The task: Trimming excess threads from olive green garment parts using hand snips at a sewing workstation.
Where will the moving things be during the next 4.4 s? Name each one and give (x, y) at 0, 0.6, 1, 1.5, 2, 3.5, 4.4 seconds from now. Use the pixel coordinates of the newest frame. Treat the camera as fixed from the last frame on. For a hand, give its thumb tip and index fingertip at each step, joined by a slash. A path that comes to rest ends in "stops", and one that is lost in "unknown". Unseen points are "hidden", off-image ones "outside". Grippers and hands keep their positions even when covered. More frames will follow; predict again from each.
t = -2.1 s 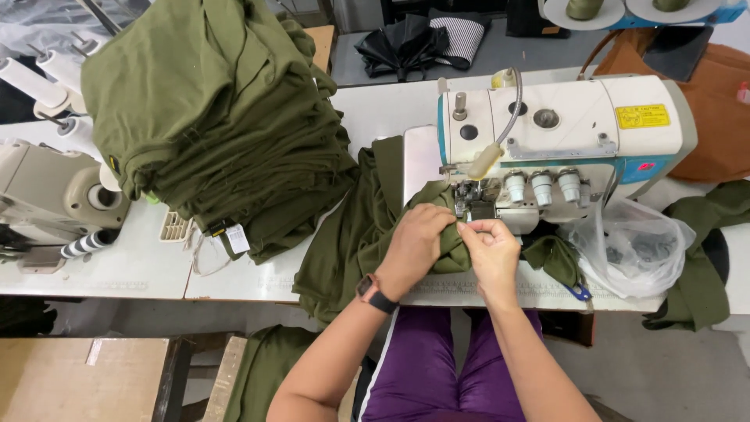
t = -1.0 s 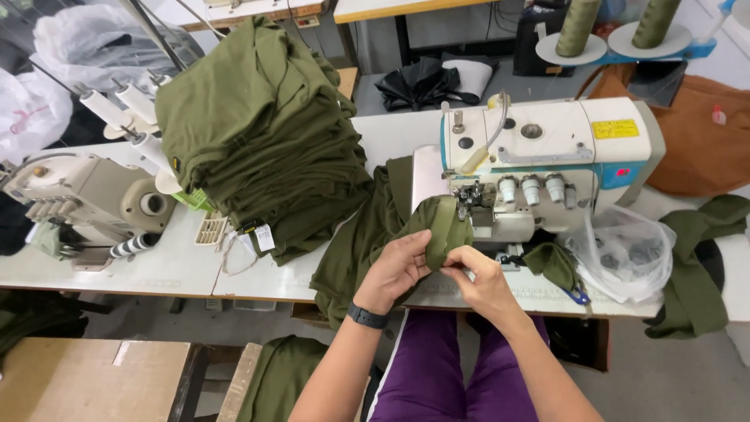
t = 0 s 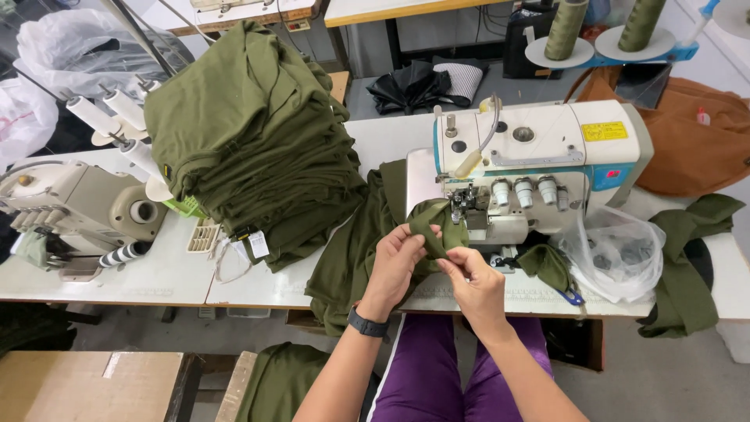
left hand: (425, 236)/(433, 228) (409, 231)/(404, 209) (409, 222)/(401, 210) (438, 260)/(425, 249) (436, 263)/(438, 254) (454, 306)/(443, 299) (434, 254)/(428, 249)
right hand: (440, 260)/(448, 257) (421, 247)/(425, 244) (430, 248)/(438, 250) (449, 298)/(443, 298) (445, 288)/(448, 280) (459, 296)/(461, 304) (445, 252)/(447, 247)

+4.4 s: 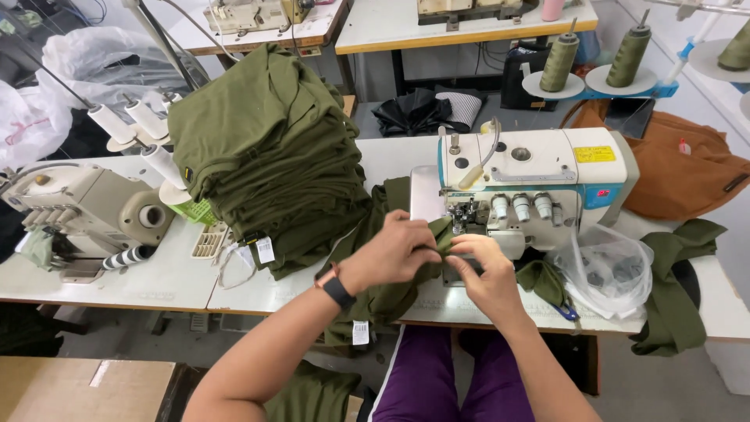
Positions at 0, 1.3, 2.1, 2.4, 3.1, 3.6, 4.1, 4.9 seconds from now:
olive green shirt: (377, 240) (376, 271) (393, 269) (383, 238) (391, 263) (386, 255) (385, 263) (371, 242)
left hand: (438, 259)/(432, 254) (445, 239)/(432, 246) (437, 248)/(426, 235) (447, 249)/(440, 256) (408, 220)/(423, 212) (423, 197)/(419, 194) (442, 228)/(428, 229) (456, 279)/(440, 265)
right hand: (448, 257)/(450, 252) (417, 281)/(415, 277) (447, 292)/(439, 287) (451, 271)/(445, 272) (450, 268)/(444, 266) (458, 253)/(455, 236) (452, 269)/(446, 268) (450, 278)/(445, 278)

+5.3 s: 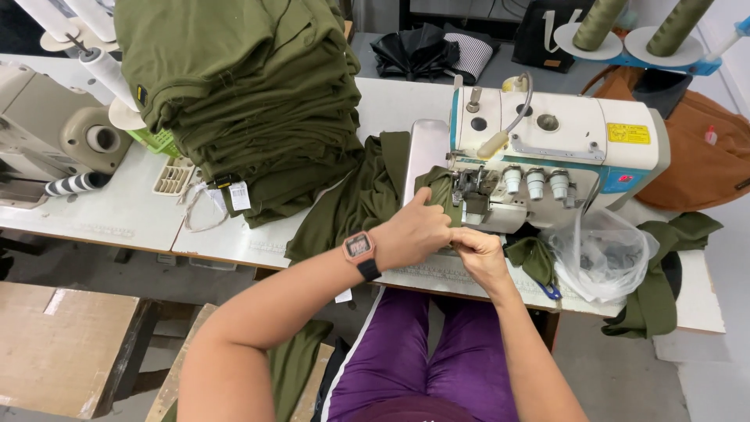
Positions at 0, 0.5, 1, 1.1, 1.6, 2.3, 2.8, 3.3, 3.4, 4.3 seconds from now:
olive green shirt: (357, 202) (361, 215) (360, 216) (359, 214) (364, 211) (364, 211) (353, 213) (351, 217) (349, 219) (368, 180)
thread snips with blue handle: (550, 290) (550, 290) (550, 290) (550, 290) (550, 290) (550, 290) (554, 291) (452, 206) (447, 193) (360, 281)
left hand: (439, 246)/(434, 239) (446, 236)/(445, 242) (453, 226)/(451, 225) (454, 224)/(453, 219) (450, 209)/(454, 219) (441, 191)/(440, 187) (431, 192)/(437, 191) (426, 202)/(433, 194) (426, 204)/(433, 197) (357, 97)/(358, 72)
right hand: (448, 237)/(438, 240) (459, 236)/(447, 225) (435, 261)/(424, 252) (433, 267)/(422, 257) (506, 286)/(504, 275) (532, 285)/(537, 278) (571, 313)/(565, 294) (456, 216)/(464, 198) (452, 209)/(459, 194) (351, 282)/(356, 265)

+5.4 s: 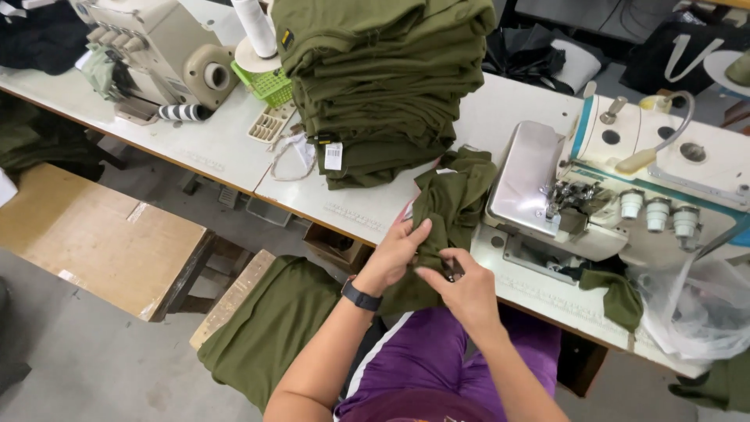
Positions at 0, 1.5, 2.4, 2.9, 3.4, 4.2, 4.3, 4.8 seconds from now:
olive green shirt: (443, 217) (462, 199) stops
thread snips with blue handle: (451, 271) (528, 298) (527, 262) (643, 289) (632, 312) (613, 301) (611, 307) (587, 322)
small olive green cuff piece: (618, 297) (618, 297) (618, 297) (595, 281) (551, 308) (525, 299) (522, 287) (516, 339)
left hand: (428, 222)/(436, 228) (482, 278)/(481, 275) (467, 234)/(459, 229) (512, 254)/(513, 255) (548, 297)/(563, 268) (523, 300)/(534, 267) (526, 300)/(532, 258) (522, 301)/(528, 322)
right hand: (418, 274)/(440, 257) (489, 279)/(490, 275) (497, 255)/(509, 260) (608, 297)/(619, 284) (560, 298)/(559, 289) (556, 281)/(550, 284) (547, 290)/(534, 293) (529, 326)/(520, 325)

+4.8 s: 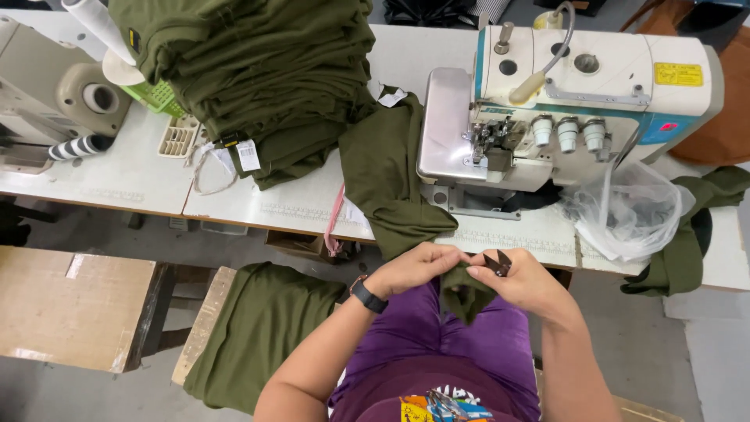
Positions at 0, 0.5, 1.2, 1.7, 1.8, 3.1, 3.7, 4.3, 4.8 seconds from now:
olive green shirt: (387, 173) (387, 173) (387, 173) (383, 166) (382, 163) (383, 151) (388, 156) (392, 153) (395, 150)
thread snips with blue handle: (498, 265) (470, 263) (460, 246) (443, 204) (447, 209) (472, 222) (477, 220) (512, 176) (505, 185)
small olive green cuff piece: (465, 290) (426, 269) (413, 267) (415, 239) (414, 239) (437, 202) (434, 205) (462, 170) (464, 148)
left hand: (461, 252)/(472, 270) (431, 274)/(427, 266) (416, 262)/(414, 251) (416, 216)/(414, 215) (416, 218)/(413, 215) (435, 194)/(433, 193) (424, 179)/(428, 176) (472, 123)/(466, 108) (461, 171)/(472, 168)
right hand: (477, 272)/(469, 274) (439, 274)/(435, 267) (429, 255)/(425, 250) (425, 223)/(432, 216) (425, 222)/(431, 217) (455, 195)/(458, 200) (453, 203)/(454, 203) (477, 164)/(479, 171) (476, 172)/(480, 176)

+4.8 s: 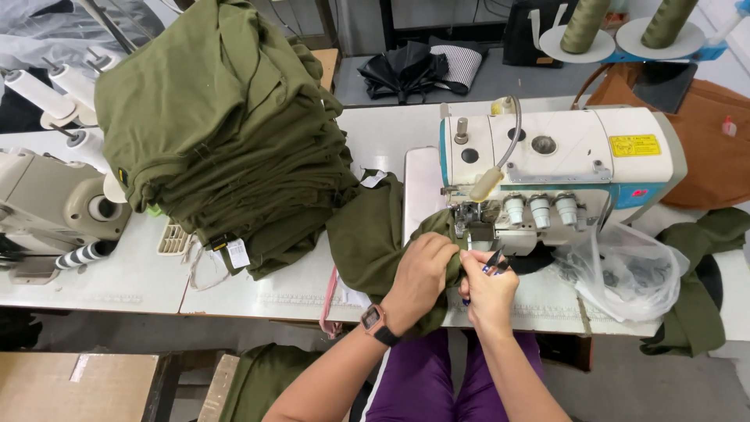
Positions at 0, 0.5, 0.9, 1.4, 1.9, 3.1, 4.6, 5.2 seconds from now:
olive green shirt: (377, 240) (399, 256) (387, 259) (397, 256) (380, 253) (377, 261) (389, 255) (387, 262)
thread snips with blue handle: (493, 263) (487, 287) (480, 311) (495, 317) (483, 298) (477, 258) (529, 286) (492, 338)
small olive green cuff piece: (443, 234) (442, 248) (445, 249) (441, 249) (447, 251) (435, 235) (471, 252) (461, 274)
left hand: (446, 254)/(456, 249) (390, 249)/(397, 241) (420, 274)/(429, 272) (376, 256)/(378, 256) (426, 258)/(419, 241) (421, 214)/(407, 204) (390, 280)/(408, 279) (458, 341)/(443, 325)
right hand: (462, 252)/(467, 254) (455, 272)/(453, 268) (449, 288)/(448, 290) (466, 297)/(459, 291) (443, 290)/(447, 283) (441, 256)/(441, 250) (483, 272)/(480, 260) (460, 331)/(463, 332)

